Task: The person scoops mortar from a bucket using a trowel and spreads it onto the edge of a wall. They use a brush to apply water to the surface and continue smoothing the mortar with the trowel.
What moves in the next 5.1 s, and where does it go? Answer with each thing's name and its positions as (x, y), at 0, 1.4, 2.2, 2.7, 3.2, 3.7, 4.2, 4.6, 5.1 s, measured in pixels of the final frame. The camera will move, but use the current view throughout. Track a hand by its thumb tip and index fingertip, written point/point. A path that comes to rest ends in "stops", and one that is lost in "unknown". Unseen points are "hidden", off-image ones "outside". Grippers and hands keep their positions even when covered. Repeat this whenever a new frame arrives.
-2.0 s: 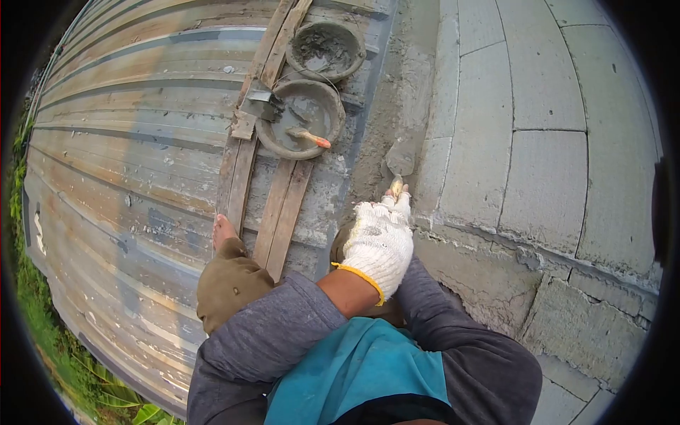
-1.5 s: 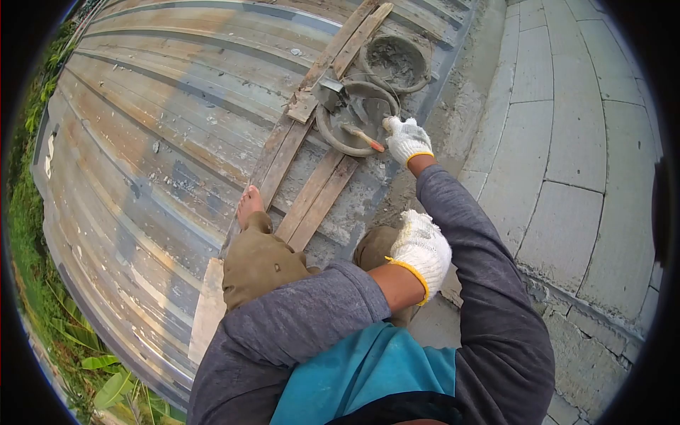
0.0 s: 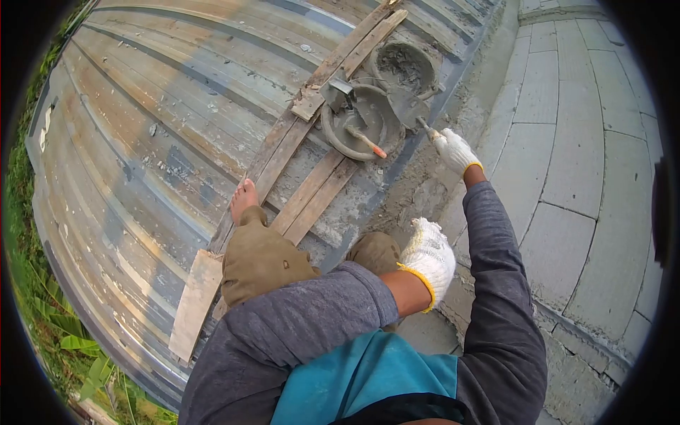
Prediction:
steel trowel with wooden handle: (414, 117) (425, 141) (433, 100) (414, 69) (411, 67) (413, 73) (413, 85) (423, 78) (422, 91)
left hand: (432, 271)/(433, 254) (429, 262)/(431, 247) (427, 252)/(428, 239) (417, 241)/(418, 230) (415, 239)/(415, 228) (414, 244)/(416, 233) (416, 247)/(418, 236) stops
right hand: (431, 132)/(439, 135) (439, 156)/(443, 153) (449, 114)/(454, 111) (421, 81)/(426, 80) (415, 80)/(418, 82) (424, 88)/(426, 87) (425, 89)/(427, 89) (441, 70)/(441, 70) (434, 99)/(436, 98)

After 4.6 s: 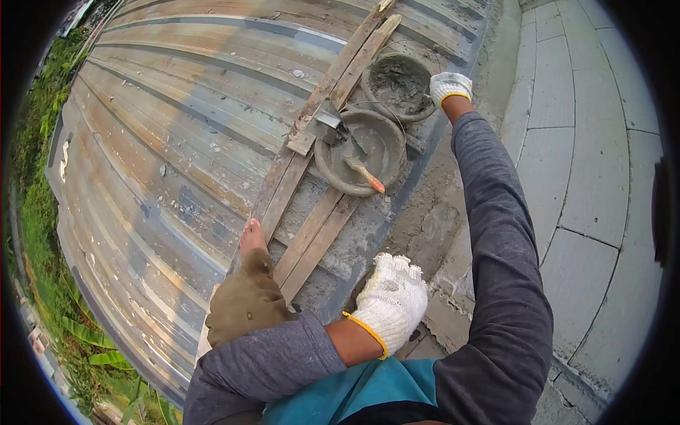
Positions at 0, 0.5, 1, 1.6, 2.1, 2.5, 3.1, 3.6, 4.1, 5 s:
steel trowel with wooden handle: (419, 95) (421, 109) (419, 109) (440, 191) (445, 212) (441, 233) (459, 201) (438, 228) (430, 233) (457, 195)
left hand: (400, 303)/(408, 286) (404, 303)/(411, 287) (405, 299)/(411, 283) (421, 251)/(422, 230) (418, 261)/(423, 236) (422, 262)/(424, 238) (418, 259)/(421, 234) (428, 265)/(422, 245) (421, 262)/(423, 238) (425, 259)/(426, 237)
right hand: (437, 83)/(439, 82) (435, 116)/(438, 114) (434, 126)/(437, 120) (414, 218)/(425, 216) (436, 230)/(435, 231) (430, 247)/(431, 245) (449, 214)/(455, 210) (425, 238)/(433, 236) (414, 240)/(415, 239) (440, 199)/(439, 203)

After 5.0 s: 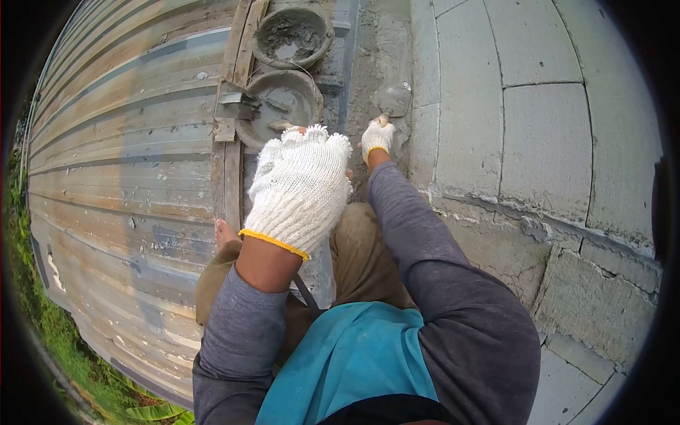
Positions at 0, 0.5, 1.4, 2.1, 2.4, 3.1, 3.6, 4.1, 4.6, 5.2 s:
steel trowel with wooden handle: (391, 106) (383, 109) (394, 84) (385, 166) (359, 75) (295, 47) (295, 42) (361, 47) (398, 86) (395, 82)
left hand: (342, 168)/(331, 145) (349, 162)/(335, 147) (296, 133)/(282, 127) (291, 140)/(272, 126) (352, 205)/(351, 191) (342, 214)/(341, 198) (348, 205)/(345, 195) (371, 202)/(367, 192) (385, 206)/(383, 195) (389, 209)/(388, 197)
right hand: (375, 117)/(378, 122) (367, 123)/(371, 125) (396, 95)/(401, 94) (392, 185)/(396, 179) (368, 117)/(380, 110) (307, 33)/(304, 27) (309, 34)/(317, 24) (367, 85)/(379, 79) (391, 111)/(399, 102) (396, 93)/(402, 92)

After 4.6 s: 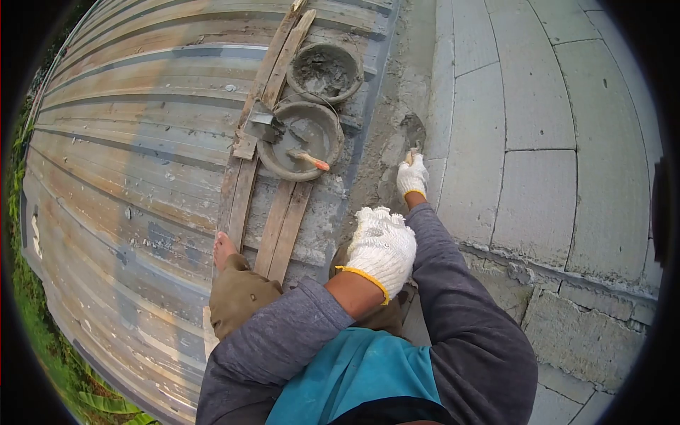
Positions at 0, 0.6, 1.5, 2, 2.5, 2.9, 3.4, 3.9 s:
steel trowel with wooden handle: (413, 138) (411, 134) (399, 138) (406, 167) (408, 116) (410, 151) (407, 110) (410, 157)
right hand: (404, 160)/(411, 152) (411, 144)/(415, 144) (400, 155)/(405, 148) (394, 175)/(399, 175) (414, 125)/(415, 124) (401, 165)/(407, 166) (411, 119)/(414, 119) (401, 169)/(410, 164)

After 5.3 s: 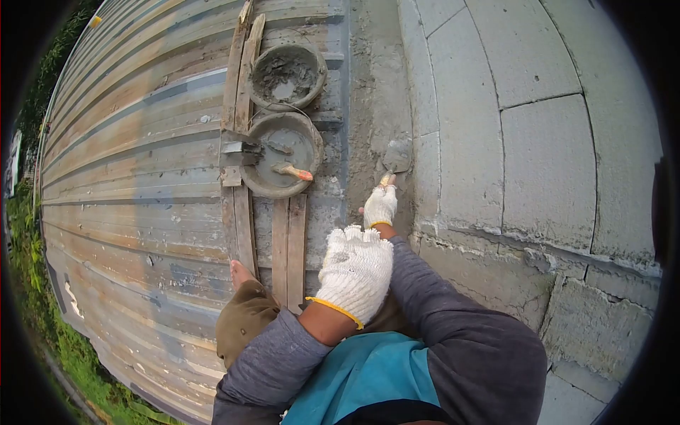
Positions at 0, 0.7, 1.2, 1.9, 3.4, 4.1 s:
steel trowel with wooden handle: (395, 163) (385, 182) (395, 158) (397, 188) (387, 103) (392, 87)
left hand: (378, 261)/(377, 245) (324, 214)/(312, 200) (288, 208)/(273, 199) (258, 207)/(236, 192) (322, 217)/(312, 205) (329, 211)/(318, 200)
right hand: (380, 180)/(393, 170) (365, 202)/(382, 190) (383, 176)/(394, 165) (383, 204)/(393, 193) (381, 116)/(390, 110) (392, 92)/(392, 94)

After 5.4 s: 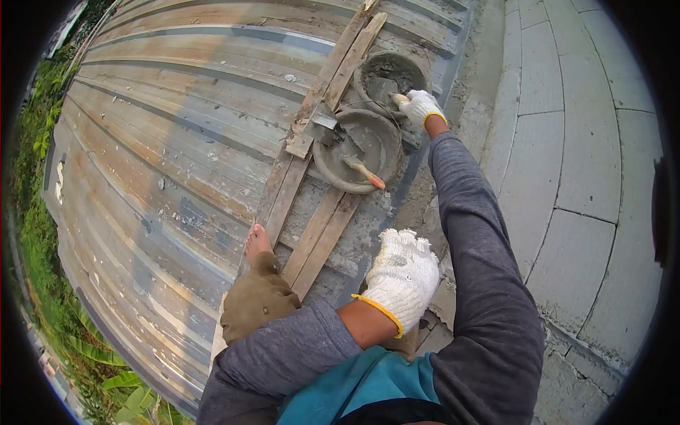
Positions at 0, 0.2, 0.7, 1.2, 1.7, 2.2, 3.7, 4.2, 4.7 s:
steel trowel with wooden handle: (386, 91) (388, 94) (466, 113) (500, 115) (489, 124) (500, 122) (488, 120) (472, 136) (480, 120)
left hand: (415, 274)/(418, 261) (421, 273)/(423, 262) (431, 276)/(430, 267) (429, 263)/(428, 255) (426, 257)/(425, 247) stops
right hand: (398, 97)/(409, 98) (404, 100)/(414, 103) (467, 135)/(476, 126) (490, 127)/(497, 129) (481, 125)/(480, 134) (491, 128)/(497, 143) (488, 129)/(491, 128) (478, 152)/(480, 147) (480, 132)/(483, 129)

